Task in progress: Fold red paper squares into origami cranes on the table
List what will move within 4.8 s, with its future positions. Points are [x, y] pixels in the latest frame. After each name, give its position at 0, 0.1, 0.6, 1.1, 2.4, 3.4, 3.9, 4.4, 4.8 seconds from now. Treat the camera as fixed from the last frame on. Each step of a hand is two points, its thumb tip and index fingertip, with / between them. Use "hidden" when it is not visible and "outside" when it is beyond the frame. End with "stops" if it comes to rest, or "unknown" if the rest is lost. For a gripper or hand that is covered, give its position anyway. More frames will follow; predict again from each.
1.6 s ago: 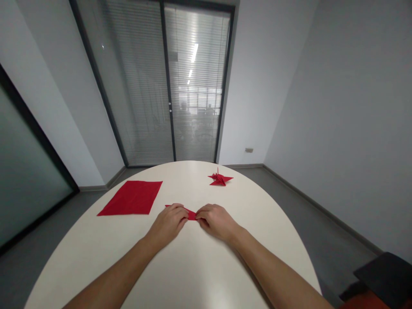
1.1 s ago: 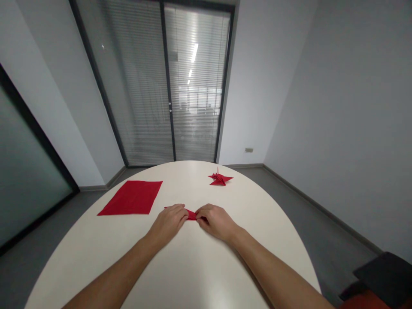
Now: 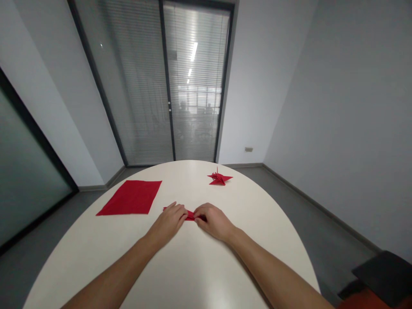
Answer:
right hand: [198, 218]/[194, 221] [198, 219]/[194, 222] [198, 219]/[193, 221] [199, 218]/[193, 220] [201, 215]/[196, 216] [199, 217]/[195, 216] [200, 219]/[195, 221] [207, 218]/[198, 220] [211, 216]/[202, 219]

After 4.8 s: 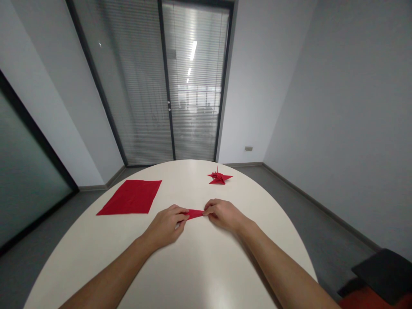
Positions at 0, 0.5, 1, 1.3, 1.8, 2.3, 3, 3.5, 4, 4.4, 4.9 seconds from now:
partly folded red origami crane: [192, 214] [193, 207] [189, 208] [190, 208] [194, 208] [194, 208] [196, 206] [196, 206] [195, 215] stops
left hand: [184, 220]/[192, 218] [190, 230]/[195, 209] [183, 219]/[178, 206] [183, 218]/[187, 201] [189, 224]/[192, 208] [189, 226]/[192, 208] [191, 228]/[196, 210] [192, 228]/[197, 210] [187, 224]/[198, 212] [186, 222]/[197, 214] [191, 223]/[196, 216]
right hand: [212, 214]/[203, 217] [193, 225]/[194, 205] [193, 225]/[195, 205] [193, 227]/[194, 206] [202, 217]/[209, 201] [213, 205]/[211, 205] [214, 205]/[210, 202] [208, 204]/[203, 206] [201, 213]/[197, 203] [203, 214]/[194, 210] [202, 219]/[196, 219]

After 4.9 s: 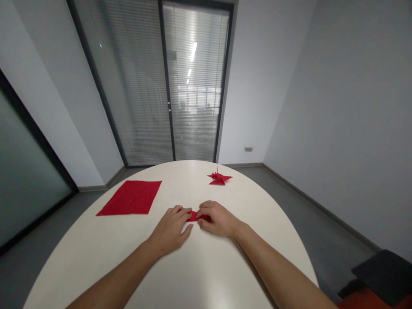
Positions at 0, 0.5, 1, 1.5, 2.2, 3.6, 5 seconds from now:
left hand: [190, 225]/[195, 217] [187, 225]/[197, 216] [189, 223]/[194, 220] [188, 218]/[190, 217] [188, 218]/[192, 218] [186, 214]/[191, 211] [187, 211]/[188, 210]
right hand: [202, 221]/[196, 221] [202, 221]/[192, 214] [201, 219]/[197, 218] [198, 216]/[198, 218] [197, 217]/[193, 215] [200, 219]/[192, 210] [199, 210]/[190, 210]

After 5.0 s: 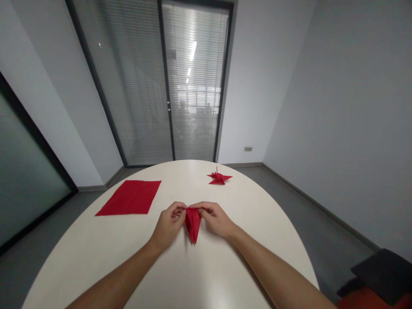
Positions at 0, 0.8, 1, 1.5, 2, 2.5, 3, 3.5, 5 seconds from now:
partly folded red origami crane: [193, 221] [191, 214] [191, 206] [191, 211] [192, 212] [191, 213] [192, 215] [190, 212] [187, 202]
left hand: [186, 211]/[188, 210] [185, 211]/[187, 208] [186, 213]/[188, 214] [188, 222]/[191, 225] [189, 224]/[196, 221] [187, 221]/[195, 218] [186, 216]/[192, 211] [190, 222]/[193, 222] [188, 210]/[186, 210]
right hand: [198, 210]/[189, 209] [194, 211]/[192, 207] [195, 213]/[194, 212] [197, 222]/[197, 224] [202, 217]/[194, 219] [193, 223]/[198, 219] [198, 215]/[198, 219] [200, 214]/[197, 217] [192, 213]/[194, 203]

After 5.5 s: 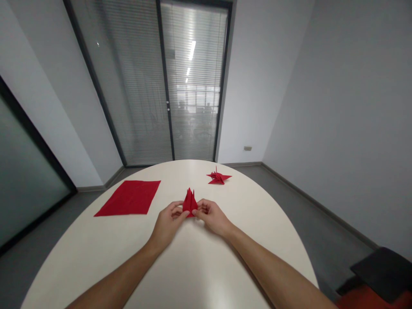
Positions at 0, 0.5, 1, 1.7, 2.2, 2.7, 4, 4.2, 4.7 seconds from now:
partly folded red origami crane: [190, 204] [191, 207] [191, 211] [192, 215] stops
left hand: [189, 211]/[186, 204] [190, 212]/[189, 214] [188, 213]/[188, 214] [187, 221]/[191, 224] [186, 219]/[187, 208] [184, 220]/[187, 207] [187, 218]/[190, 220] [187, 219]/[188, 216] [187, 219]/[185, 218]
right hand: [192, 212]/[193, 211] [192, 211]/[196, 214] [192, 216]/[193, 216] [196, 217]/[191, 213] [195, 221]/[191, 208] [198, 216]/[197, 215] stops

